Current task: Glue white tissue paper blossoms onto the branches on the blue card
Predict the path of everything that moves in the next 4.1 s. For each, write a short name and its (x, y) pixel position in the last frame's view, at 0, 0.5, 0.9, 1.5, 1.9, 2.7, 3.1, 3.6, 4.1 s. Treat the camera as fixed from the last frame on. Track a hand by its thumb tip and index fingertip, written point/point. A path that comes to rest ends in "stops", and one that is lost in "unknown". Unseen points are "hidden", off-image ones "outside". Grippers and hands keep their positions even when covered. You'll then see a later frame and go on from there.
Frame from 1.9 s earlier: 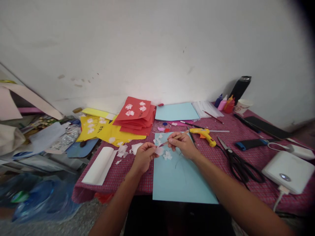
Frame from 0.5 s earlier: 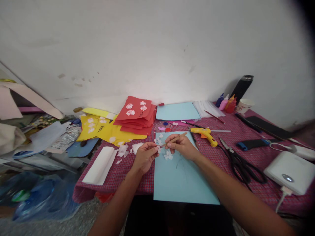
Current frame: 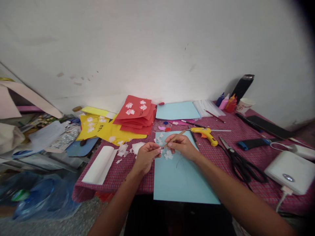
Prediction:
white tissue paper petal: (161, 149) (161, 150) (163, 150) (162, 149) (158, 136) hidden hidden hidden hidden
white tissue paper petal: hidden hidden hidden hidden hidden hidden hidden (143, 150) (158, 150)
left hand: (161, 150)/(158, 147) (162, 150)/(159, 148) (163, 151)/(160, 149) (162, 149)/(159, 149) (157, 138)/(159, 137) (137, 155)/(138, 153) (139, 156)/(140, 158) (142, 149)/(144, 151) (157, 148)/(158, 151)
right hand: (168, 144)/(167, 143) (167, 145)/(167, 145) (166, 144)/(167, 147) (171, 139)/(171, 140) (176, 133)/(176, 134) (174, 135)/(174, 136) (174, 135)/(174, 136) (172, 138)/(172, 137) (169, 142)/(169, 141)

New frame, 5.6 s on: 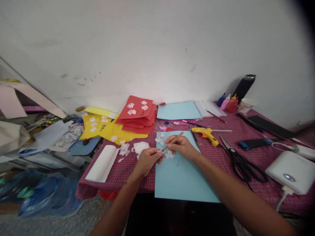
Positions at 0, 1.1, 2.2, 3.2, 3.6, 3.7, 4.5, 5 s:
thin wooden-handled craft tool: (173, 142) (172, 142) (178, 133) (176, 135) (176, 135) (177, 135) (172, 139) (173, 138)
white tissue paper petal: (163, 152) (163, 153) (158, 138) hidden hidden hidden hidden hidden
white tissue paper petal: hidden hidden hidden hidden (139, 143) (141, 142) (158, 146) (158, 145)
left hand: (163, 153)/(164, 154) (163, 153)/(164, 156) (154, 141)/(157, 137) (140, 150)/(141, 152) (137, 144)/(138, 144) (138, 142)/(139, 143) (157, 142)/(156, 143) (159, 147)/(157, 142)
right hand: (167, 145)/(167, 147) (167, 146)/(168, 148) (176, 133)/(177, 134) (174, 136)/(174, 137) (173, 136)/(174, 136) (173, 136)/(173, 136) (170, 141)/(168, 139) (170, 140)/(169, 139)

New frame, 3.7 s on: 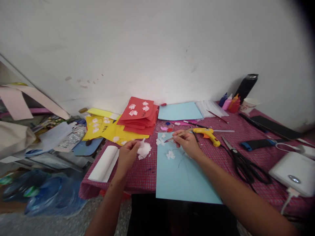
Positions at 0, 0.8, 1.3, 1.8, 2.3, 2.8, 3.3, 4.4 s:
white tissue paper petal: (142, 143) (159, 146) (159, 146) (160, 146) (162, 150) (165, 151) (166, 151) hidden
left hand: (139, 143)/(141, 144) (158, 143)/(157, 144) (160, 148)/(158, 142) (160, 147)/(159, 144) (164, 149)/(164, 148) (164, 150)/(165, 149) (166, 151)/(166, 149) (147, 139)/(149, 136)
right hand: (174, 137)/(174, 137) (171, 141)/(169, 140) (171, 140)/(170, 140) (170, 142)/(169, 142) (171, 141)/(170, 141) (171, 142)/(170, 143) (169, 141)/(171, 143) (178, 131)/(179, 135)

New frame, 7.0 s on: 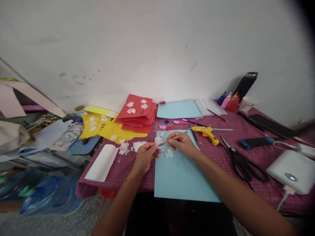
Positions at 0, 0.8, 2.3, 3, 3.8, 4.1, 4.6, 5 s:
thin wooden-handled craft tool: (173, 138) (174, 138) (174, 140) (179, 131) (177, 134) stops
white tissue paper petal: (158, 144) (160, 147) (163, 150) (161, 136) hidden hidden hidden hidden
left hand: (158, 146)/(158, 145) (160, 148)/(160, 146) (162, 150)/(162, 149) (158, 137)/(161, 135) (139, 149)/(140, 146) (138, 148)/(141, 149) (136, 147)/(138, 148) (136, 150)/(138, 145)
right hand: (169, 140)/(168, 141) (168, 141)/(168, 141) (167, 141)/(168, 149) (179, 128)/(180, 132) (175, 131)/(177, 137) stops

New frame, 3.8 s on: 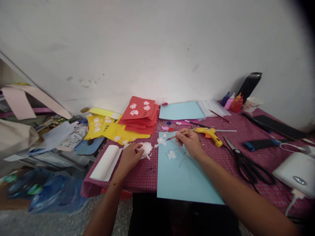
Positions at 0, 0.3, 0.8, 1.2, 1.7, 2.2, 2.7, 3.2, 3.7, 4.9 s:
white tissue paper petal: hidden hidden hidden hidden hidden hidden hidden (145, 146) (161, 145) (162, 144)
left hand: (142, 150)/(143, 147) (141, 149)/(143, 150) (139, 148)/(140, 149) (138, 151)/(141, 146) (139, 148)/(143, 145) (141, 149)/(144, 147) (140, 146)/(143, 146) (142, 145)/(143, 145) (160, 143)/(158, 143) (162, 145)/(159, 142)
right hand: (177, 132)/(179, 138) (177, 133)/(179, 138) (176, 133)/(178, 138) (176, 134)/(178, 138) (176, 134)/(177, 137) (176, 134)/(177, 138) (176, 134)/(178, 138) (176, 133)/(177, 137) (173, 136)/(174, 142) (171, 139)/(172, 142)

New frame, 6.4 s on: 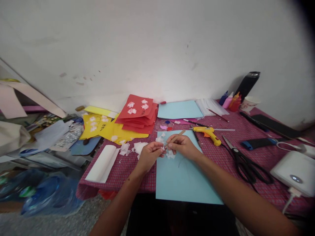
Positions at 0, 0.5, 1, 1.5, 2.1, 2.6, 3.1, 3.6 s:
thin wooden-handled craft tool: (175, 139) (176, 139) (179, 134) stops
white tissue paper petal: (163, 149) (165, 149) (157, 142) (162, 137) hidden hidden hidden hidden
left hand: (165, 149)/(163, 146) (165, 150)/(164, 148) (158, 142)/(156, 139) (161, 140)/(164, 133) (138, 147)/(139, 146) (139, 150)/(143, 150) (140, 153)/(140, 154) (141, 151)/(145, 145)
right hand: (168, 145)/(168, 144) (168, 143)/(169, 146) (176, 133)/(176, 136) (177, 132)/(177, 134) (174, 134)/(175, 136) stops

